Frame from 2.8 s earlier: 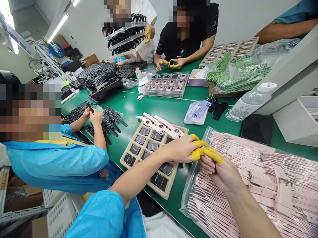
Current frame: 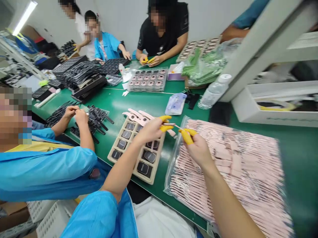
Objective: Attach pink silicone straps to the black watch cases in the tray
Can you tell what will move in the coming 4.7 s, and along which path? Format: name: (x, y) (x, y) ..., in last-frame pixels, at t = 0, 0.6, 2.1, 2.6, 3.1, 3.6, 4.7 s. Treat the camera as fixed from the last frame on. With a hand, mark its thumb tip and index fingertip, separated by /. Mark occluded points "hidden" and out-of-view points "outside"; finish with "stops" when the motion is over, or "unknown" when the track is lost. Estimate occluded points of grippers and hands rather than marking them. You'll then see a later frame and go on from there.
black watch case: (169, 124) (154, 133) (160, 130) hidden hidden hidden hidden
black watch case: (140, 128) hidden (148, 113) (174, 129) (176, 132) (177, 133) hidden
pink silicone strap with holes: (171, 132) (145, 127) (152, 124) hidden hidden hidden hidden
pink silicone strap with buckle: (178, 128) (165, 137) (169, 138) hidden hidden hidden hidden
pink silicone strap with holes: hidden hidden (197, 142) (184, 137) (183, 138) (181, 138) hidden
left hand: (169, 128)/(172, 119) (144, 124)/(146, 125) (149, 117)/(147, 113) (175, 132)/(179, 127) (169, 135)/(184, 130) (168, 136)/(184, 131) (173, 140)/(181, 133)
right hand: (180, 132)/(180, 134) (172, 139)/(169, 140) (199, 132)/(203, 133) (189, 132)/(182, 137) (177, 136)/(177, 141) (177, 136)/(178, 141) (176, 136)/(180, 142)

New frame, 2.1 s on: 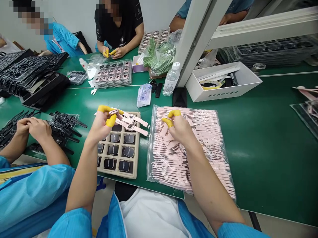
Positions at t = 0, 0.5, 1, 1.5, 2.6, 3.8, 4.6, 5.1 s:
black watch case: (113, 113) (142, 123) (145, 125) (146, 126) hidden hidden (133, 123) (133, 118)
pink silicone strap with holes: (164, 129) (152, 128) (151, 129) (150, 129) hidden hidden (149, 137) (146, 135)
left hand: (117, 116)/(114, 113) (145, 125)/(147, 119) (141, 129)/(151, 121) (140, 130)/(152, 122) (145, 132)/(151, 125) (143, 136)/(148, 129) (141, 123)/(140, 120) (137, 118)/(132, 116)
right hand: (164, 120)/(167, 120) (154, 123)/(151, 128) (145, 129)/(147, 134) (146, 129)/(148, 133) (146, 129)/(151, 134) (144, 132)/(151, 137) (144, 128)/(147, 137) (143, 127)/(139, 135)

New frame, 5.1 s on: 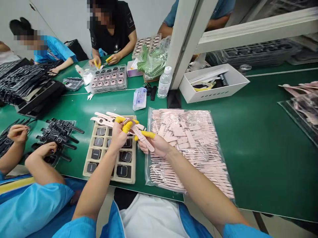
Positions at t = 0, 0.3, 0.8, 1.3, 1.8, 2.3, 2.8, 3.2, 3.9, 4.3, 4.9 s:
black watch case: (128, 123) (122, 121) (99, 116) (135, 125) (138, 129) (138, 130) (141, 130) (139, 128) (135, 123) (131, 126) (119, 135)
pink silicone strap with holes: (143, 138) (137, 134) (116, 127) (141, 139) (139, 141) (139, 144) (138, 145) (139, 146) hidden hidden (108, 136)
pink silicone strap with buckle: hidden hidden (145, 139) (143, 128) (143, 131) (143, 132) (145, 132) (146, 129) (147, 125) (140, 129) (130, 138)
left hand: (132, 122)/(128, 121) (127, 120)/(123, 120) (99, 111)/(98, 116) (137, 128)/(141, 122) (136, 131)/(144, 123) (137, 131)/(145, 126) (139, 133)/(147, 123) (141, 134)/(146, 128) (134, 127)/(137, 117) (127, 133)/(132, 126) (106, 137)/(111, 135)
right hand: (139, 130)/(136, 139) (138, 132)/(137, 140) (139, 133)/(140, 139) (144, 128)/(145, 131) (141, 131)/(142, 134) (141, 131)/(142, 132) (143, 128)/(147, 131) (141, 131)/(144, 133) (147, 127)/(146, 127) (144, 133)/(142, 135) (136, 145)/(136, 148)

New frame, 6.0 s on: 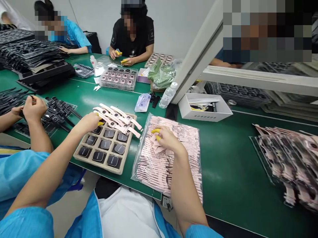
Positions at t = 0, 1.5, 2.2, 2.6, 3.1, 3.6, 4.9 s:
black watch case: (98, 128) (138, 120) (140, 125) (138, 124) (135, 122) (132, 120) (137, 122)
pink silicone strap with holes: hidden (160, 122) (143, 128) (143, 127) (142, 128) (142, 135) (137, 138)
left hand: (100, 123)/(99, 124) (136, 125)/(140, 118) (136, 129)/(147, 123) (139, 127)/(146, 123) (139, 128)/(144, 126) (139, 119)/(137, 119) (138, 124)/(140, 120)
right hand: (158, 136)/(151, 133) (158, 122)/(160, 123) (143, 128)/(143, 132) (143, 127)/(144, 131) (142, 127)/(143, 131) (142, 126)/(138, 134) (144, 126)/(144, 129)

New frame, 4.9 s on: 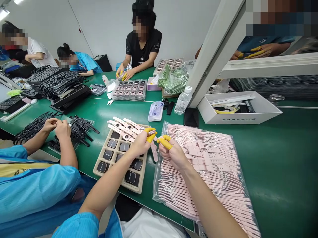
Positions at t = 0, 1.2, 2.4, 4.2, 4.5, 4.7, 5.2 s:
black watch case: (152, 134) hidden (155, 139) (133, 141) (132, 141) (129, 139) (123, 137)
pink silicone strap with holes: (154, 151) (154, 154) hidden (121, 136) (121, 136) (117, 133) (116, 132)
pink silicone strap with buckle: (158, 139) (160, 141) (162, 142) (143, 144) (142, 145) (144, 142) (143, 141)
left hand: (153, 136)/(155, 131) (155, 142)/(163, 134) (157, 144)/(162, 135) (116, 136)/(124, 136) (114, 137)/(119, 136) (109, 134)/(113, 135) (109, 133)/(110, 133)
right hand: (160, 138)/(161, 141) (160, 138)/(162, 144) (160, 138)/(160, 143) (149, 152)/(153, 158) (147, 151)/(145, 151) (151, 149)/(147, 148) (152, 149)/(152, 153)

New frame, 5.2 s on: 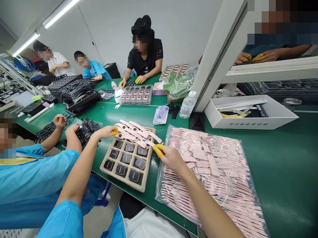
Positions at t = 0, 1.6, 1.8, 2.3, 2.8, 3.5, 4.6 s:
black watch case: (142, 151) (145, 152) (145, 152) (159, 139) (159, 137) (157, 135) (162, 139)
pink silicone strap: hidden (187, 157) (184, 155) (198, 146) (195, 140) (191, 138) (166, 142)
left hand: (116, 134)/(117, 134) (141, 154)/(141, 154) (142, 151)/(141, 152) (157, 141)/(157, 141) (160, 139)/(160, 137) (158, 138)/(159, 134) (162, 142)/(168, 138)
right hand: (156, 150)/(156, 155) (190, 159)/(190, 149) (187, 156)/(188, 150) (192, 143)/(194, 142) (190, 134)/(191, 141) (194, 130)/(190, 139) (166, 138)/(168, 140)

